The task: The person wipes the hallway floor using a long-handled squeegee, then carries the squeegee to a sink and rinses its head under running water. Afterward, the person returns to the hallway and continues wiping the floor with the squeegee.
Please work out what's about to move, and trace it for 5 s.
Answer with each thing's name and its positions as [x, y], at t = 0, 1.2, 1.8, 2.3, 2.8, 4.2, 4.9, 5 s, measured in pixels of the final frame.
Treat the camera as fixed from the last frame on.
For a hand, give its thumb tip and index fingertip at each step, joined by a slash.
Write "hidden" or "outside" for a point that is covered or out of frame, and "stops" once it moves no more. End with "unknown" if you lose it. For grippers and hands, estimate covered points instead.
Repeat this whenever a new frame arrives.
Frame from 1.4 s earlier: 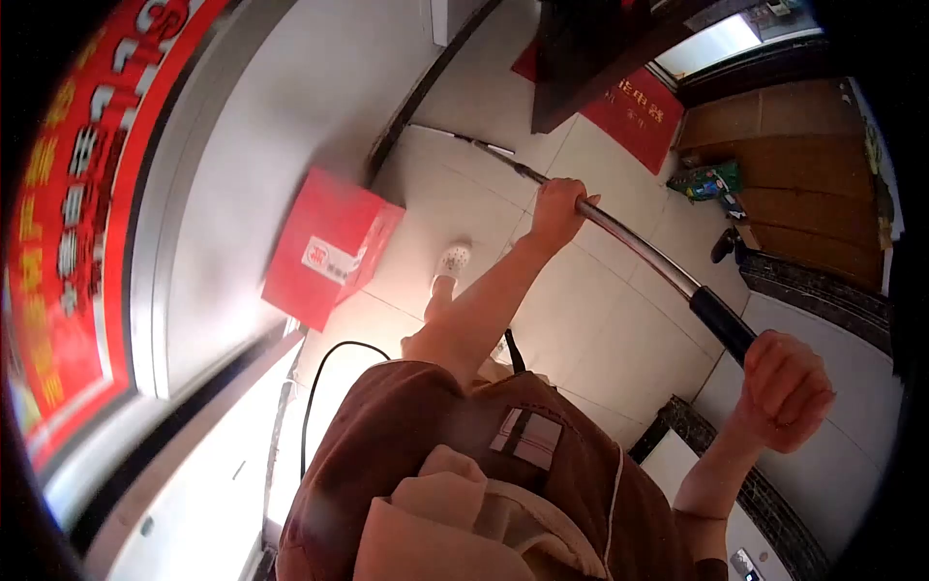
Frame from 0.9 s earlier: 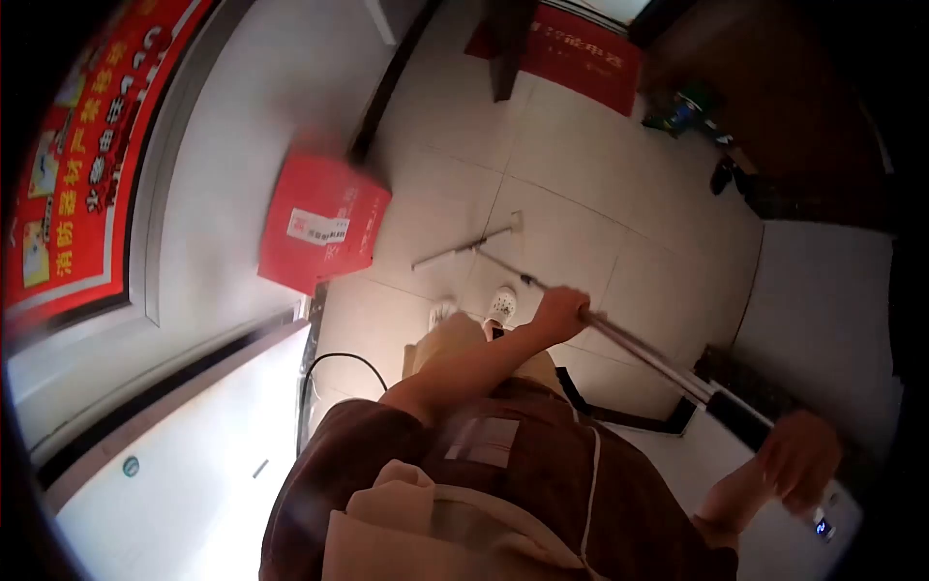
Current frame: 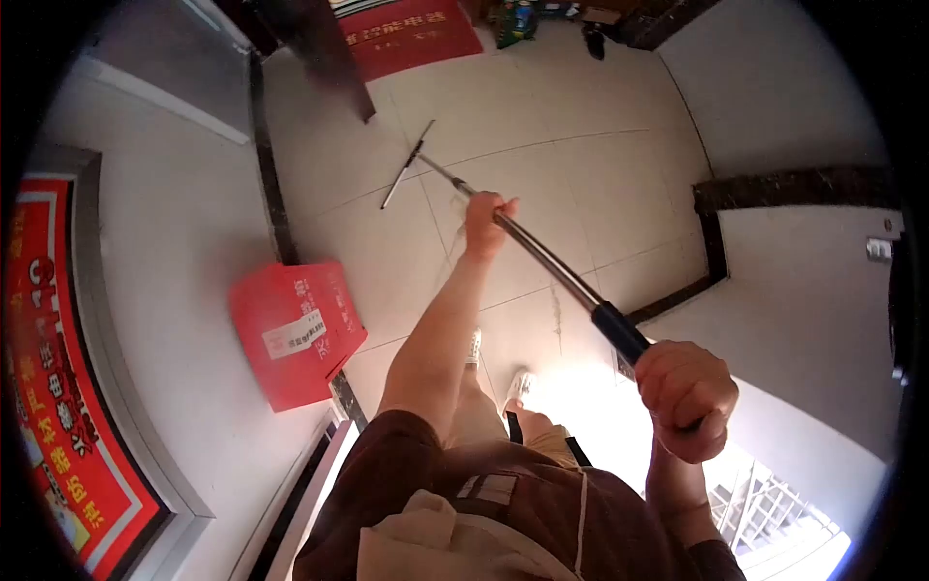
long-handled floor squeegee: [463, 186] [629, 209] [397, 213] [456, 385] [595, 469] [651, 500] [582, 452] [547, 457]
left hand: [515, 206]/[499, 215] [648, 260]/[638, 252] [491, 203]/[469, 213] [533, 300]/[517, 310] [613, 399]/[602, 407] [632, 511]/[633, 504] [614, 431]/[602, 425] [597, 427]/[579, 422]
right hand: [720, 411]/[682, 425] [797, 415]/[778, 410] [654, 418]/[644, 405] [772, 509]/[748, 507] [747, 579]/[755, 562] outside outside outside

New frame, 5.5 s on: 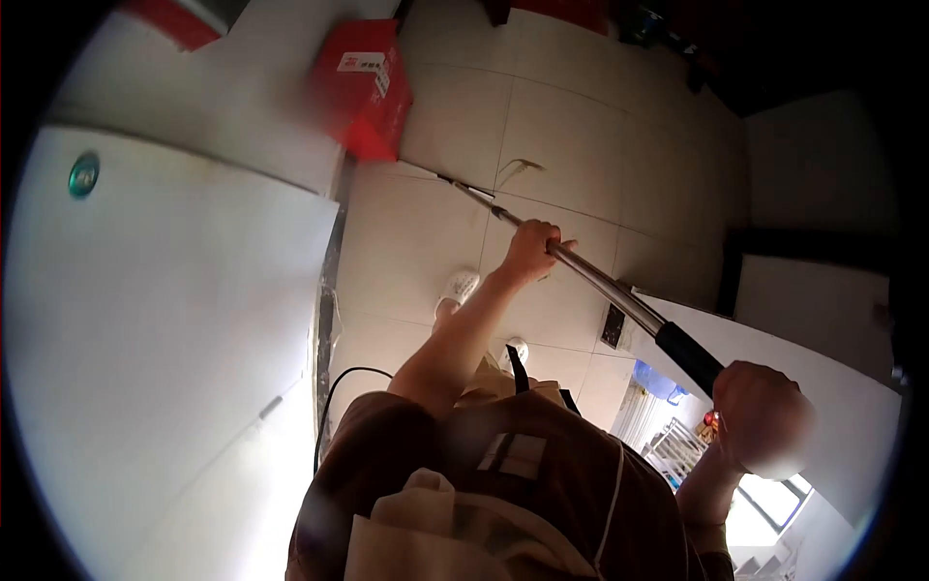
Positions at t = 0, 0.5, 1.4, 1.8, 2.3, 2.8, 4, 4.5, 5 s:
long-handled floor squeegee: [501, 214] [541, 361] [653, 382] [607, 497] [636, 460] [628, 394] [550, 535] [542, 456] [636, 465]
left hand: [575, 249]/[551, 250] [555, 341]/[546, 346] [625, 418]/[622, 412] [568, 519]/[569, 513] [602, 501]/[603, 493] [608, 438]/[611, 430] [582, 478]/[574, 479] [564, 410]/[551, 417] [631, 471]/[625, 468]
right hand: [807, 410]/[794, 411] [714, 574]/[716, 555] [682, 576]/outside outside outside outside outside [669, 564]/[657, 565] outside

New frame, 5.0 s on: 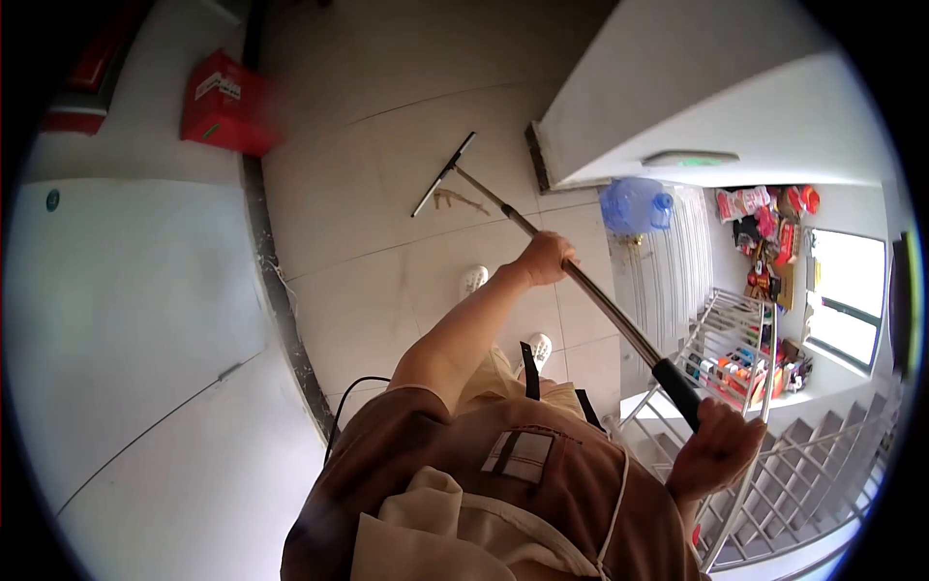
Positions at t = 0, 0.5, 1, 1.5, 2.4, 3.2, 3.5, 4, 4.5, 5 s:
long-handled floor squeegee: [511, 212] [627, 388] [512, 334] [352, 351] [458, 457] [325, 481] [351, 539] [404, 563] [358, 539] outside
left hand: [576, 267]/[563, 265] [643, 428]/[640, 422] [601, 367]/[597, 355] [461, 330]/[452, 322] [522, 382]/[516, 392] [361, 405]/[355, 402] [367, 474]/[371, 479] [404, 488]/[414, 494] [361, 463]/[363, 468] [381, 530]/[390, 533]
right hand: [761, 428]/[728, 451] [755, 559]/[733, 571] [706, 569]/[702, 556] [525, 576]/[519, 558] [744, 440]/[750, 414] outside outside outside outside outside

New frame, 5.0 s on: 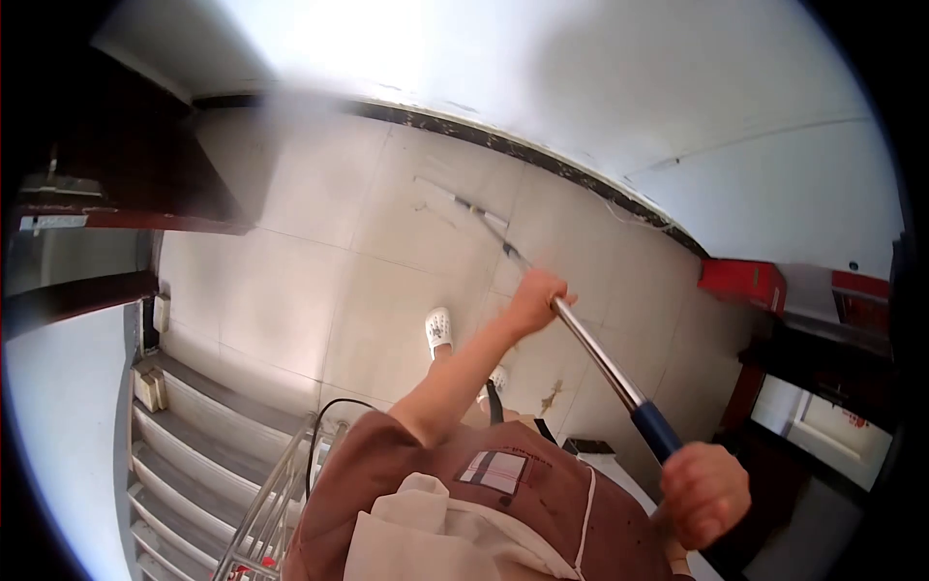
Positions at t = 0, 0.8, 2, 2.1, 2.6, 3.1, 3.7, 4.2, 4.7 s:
long-handled floor squeegee: [511, 251] [458, 239] [542, 239] [584, 292] [669, 391] [616, 311] [617, 272] [506, 330] [243, 219]
left hand: [575, 297]/[557, 298] [558, 277]/[538, 282] [572, 274]/[558, 274] [602, 324]/[589, 322] [661, 420]/[659, 411] [634, 348]/[618, 343] [638, 320]/[635, 313] [583, 383]/[567, 376] [358, 190]/[344, 205]
right hand: [694, 503]/[695, 511] [737, 530]/[752, 490] [724, 431]/[711, 446] [733, 485]/[717, 497] [744, 560]/[735, 552] [729, 509]/[717, 507] [726, 432]/[713, 443] outside [374, 331]/[416, 351]

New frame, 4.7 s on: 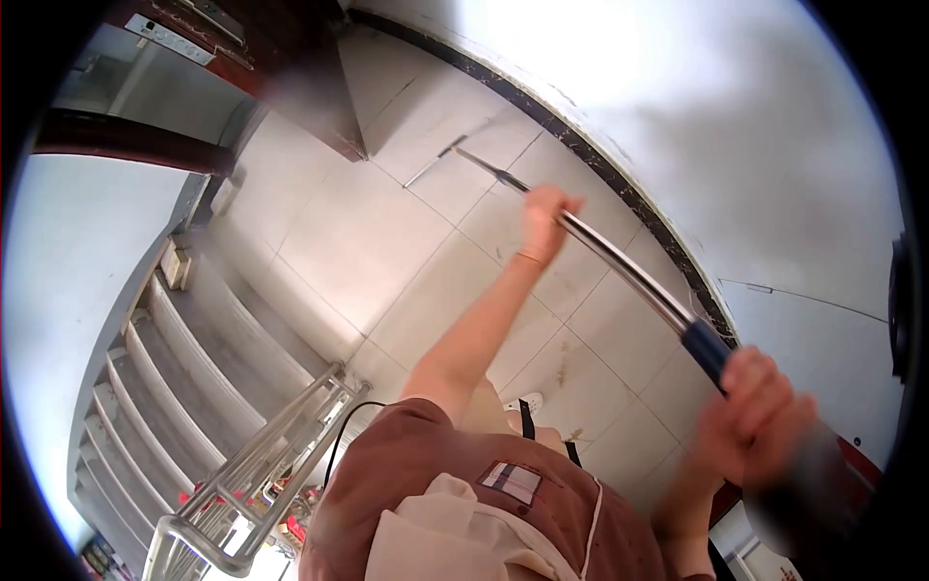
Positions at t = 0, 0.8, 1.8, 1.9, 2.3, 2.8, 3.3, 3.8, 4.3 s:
long-handled floor squeegee: [505, 177] [562, 266] [602, 522] [571, 531] [419, 495] [415, 460] [310, 401] [187, 323] [196, 281]
left hand: [579, 205]/[563, 212] [551, 269]/[555, 256] [606, 537]/[598, 530] [597, 532]/[586, 525] [526, 507]/[504, 506] [505, 439]/[495, 435] [374, 359]/[363, 352] [246, 286]/[248, 287] [267, 254]/[263, 256]
right hand: [778, 419]/[769, 431] [697, 480]/[695, 486] outside outside outside unknown

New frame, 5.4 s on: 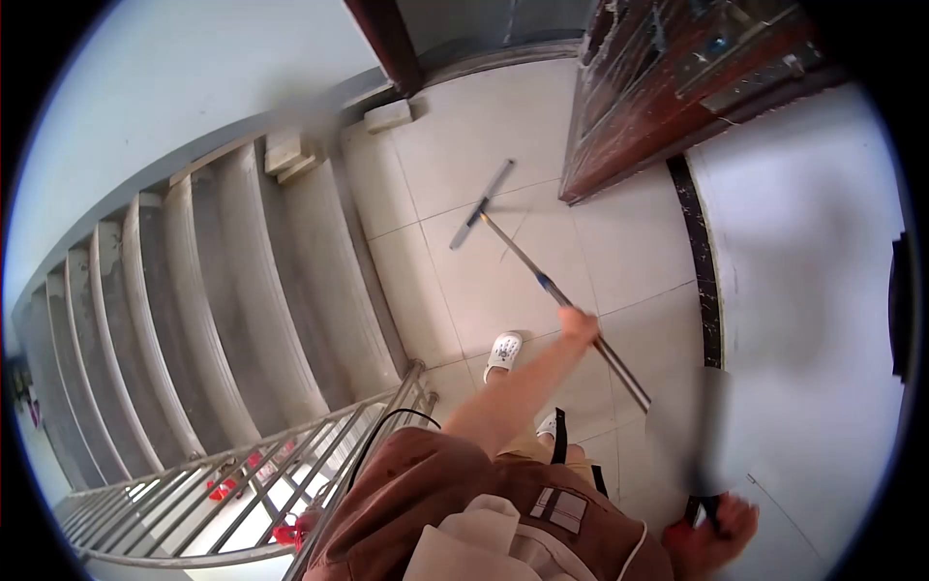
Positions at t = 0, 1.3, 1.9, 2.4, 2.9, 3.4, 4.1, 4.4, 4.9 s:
long-handled floor squeegee: [546, 282] [559, 258] [614, 521] [626, 516] [621, 496] [660, 525] outside outside [682, 578]
left hand: [585, 316]/[578, 317] [607, 269]/[604, 269] [633, 485]/[629, 483] [605, 434]/[607, 440] [645, 549]/[644, 543] outside/[683, 576] outside outside/[741, 577] [704, 559]/[702, 548]
right hand: [753, 509]/[733, 532] [746, 547]/[765, 483] outside unknown

